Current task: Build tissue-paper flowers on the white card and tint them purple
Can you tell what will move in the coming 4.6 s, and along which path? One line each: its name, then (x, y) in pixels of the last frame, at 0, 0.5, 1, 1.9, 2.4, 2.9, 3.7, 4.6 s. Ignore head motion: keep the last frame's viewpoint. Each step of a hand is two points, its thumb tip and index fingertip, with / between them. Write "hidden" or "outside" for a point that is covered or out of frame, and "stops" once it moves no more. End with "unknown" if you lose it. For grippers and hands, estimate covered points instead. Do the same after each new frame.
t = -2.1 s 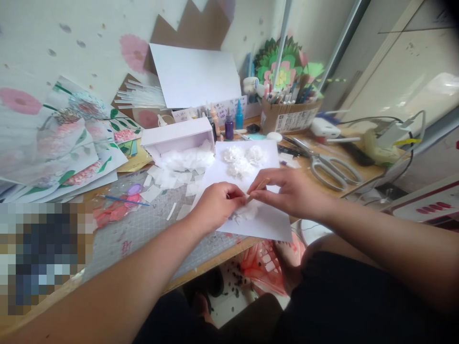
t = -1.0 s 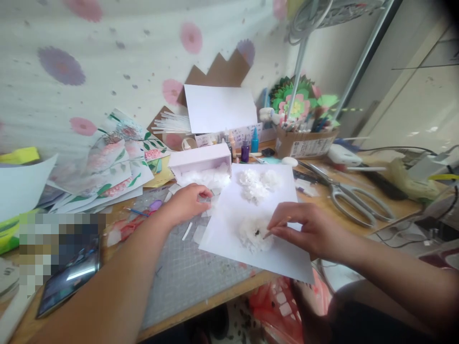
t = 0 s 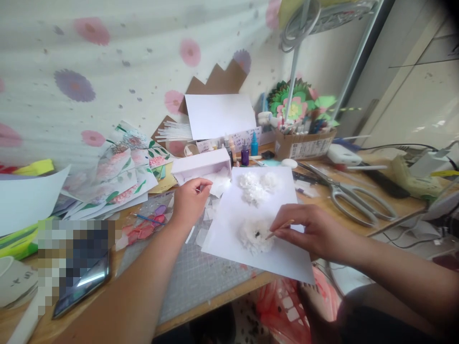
thin wooden stick: (273, 234) (272, 232) (274, 232) (267, 224) (269, 219) (270, 221) (272, 211) (272, 211)
white tissue square: (214, 189) (249, 212) (258, 228) (253, 232) (253, 224) (258, 229) (259, 227) hidden
left hand: (209, 185)/(212, 185) (247, 214)/(245, 205) (252, 224)/(248, 225) (245, 232)/(248, 224) (246, 221)/(245, 214) (254, 227)/(253, 218) (255, 230)/(256, 225) (249, 236)/(255, 228)
right hand: (276, 232)/(272, 238) (273, 232)/(270, 235) (273, 231)/(270, 235) (265, 225)/(263, 228) (267, 214)/(267, 223) (268, 219)/(267, 225) (270, 211)/(269, 220) (273, 208)/(273, 214)

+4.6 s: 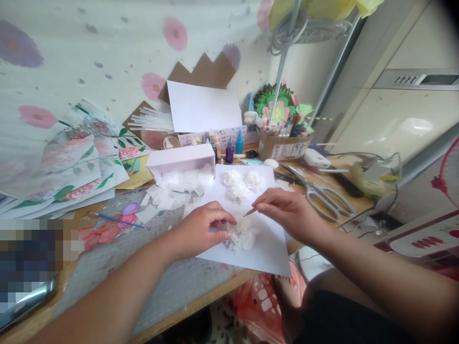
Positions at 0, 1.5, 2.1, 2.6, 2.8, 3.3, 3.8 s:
thin wooden stick: (255, 209) (255, 219) (255, 215) (256, 214) (253, 221) (257, 222) (265, 211)
white tissue square: hidden hidden hidden (221, 198) (237, 211) (242, 222) (245, 232)
left hand: (231, 235)/(237, 226) (227, 248)/(240, 236) (198, 190)/(200, 187) (216, 194)/(213, 198) (231, 207)/(227, 212) (237, 220)/(234, 225) (240, 227)/(238, 230)
right hand: (256, 206)/(256, 212) (253, 220)/(250, 226) (252, 217)/(247, 219) (253, 215)/(249, 219) (249, 225)/(246, 228) (253, 224)/(252, 229) (261, 210)/(261, 217)

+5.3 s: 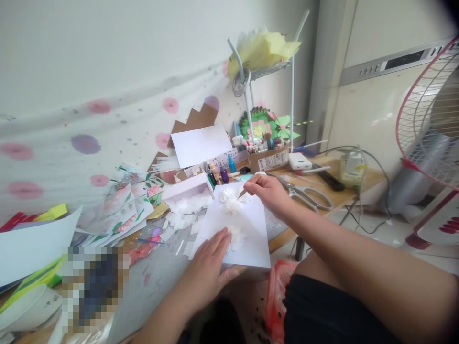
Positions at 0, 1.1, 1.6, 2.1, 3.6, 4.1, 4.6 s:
white card with tissue flowers: (233, 222) hidden hidden hidden hidden hidden (145, 301)
left hand: (233, 266)/(230, 233) (218, 273)/(209, 250) (219, 270)/(214, 245) (184, 233)/(185, 222) unknown

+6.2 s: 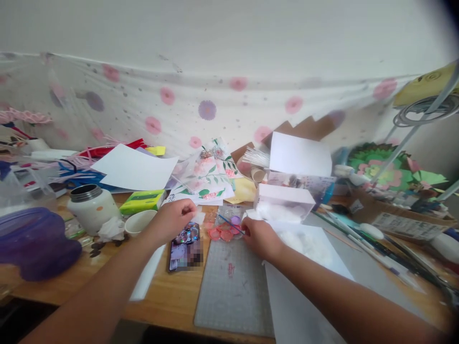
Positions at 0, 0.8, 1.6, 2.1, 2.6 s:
blue flat paintbrush: (232, 225) (404, 260) (336, 239) (409, 258) (416, 279)
left hand: (194, 212)/(194, 216) (261, 197)/(262, 196) (339, 260)/(333, 265) (328, 255)/(327, 260) (331, 259)/(335, 266)
right hand: (238, 234)/(241, 231) (410, 297)/(388, 287) (363, 287)/(344, 283) (403, 280)/(409, 285) (384, 251)/(385, 248)

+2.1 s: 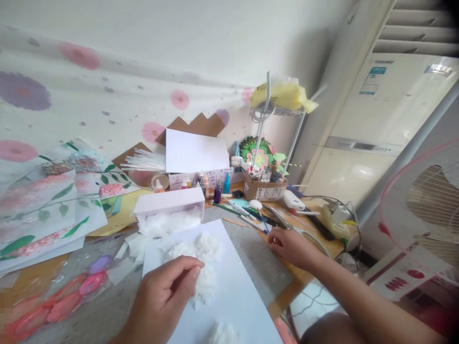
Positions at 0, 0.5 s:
blue flat paintbrush: (266, 226) (273, 239)
right hand: (269, 243)/(272, 244) (260, 224)/(262, 220)

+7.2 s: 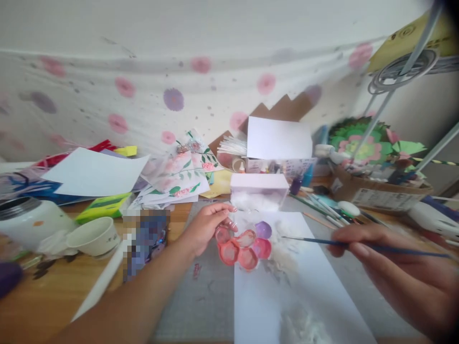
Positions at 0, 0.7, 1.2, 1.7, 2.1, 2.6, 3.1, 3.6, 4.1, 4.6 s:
blue fine-tip paintbrush: hidden (356, 280) (350, 273) (341, 258) (343, 242) (342, 246) (339, 246) (343, 248) (335, 245) (336, 244)
flower-shaped paint palette: (243, 240) (253, 259) (253, 263) (252, 263) (238, 242) (239, 243) (238, 244) (237, 243) (236, 244) (233, 245)
left hand: (233, 212)/(235, 212) (242, 223)/(244, 223) (243, 224)/(245, 224) (243, 222)/(246, 225) (233, 212)/(232, 212) (233, 213)/(233, 212) (234, 215)/(233, 214) (232, 214)/(232, 214) (235, 216)/(232, 214) (234, 215)/(229, 212)

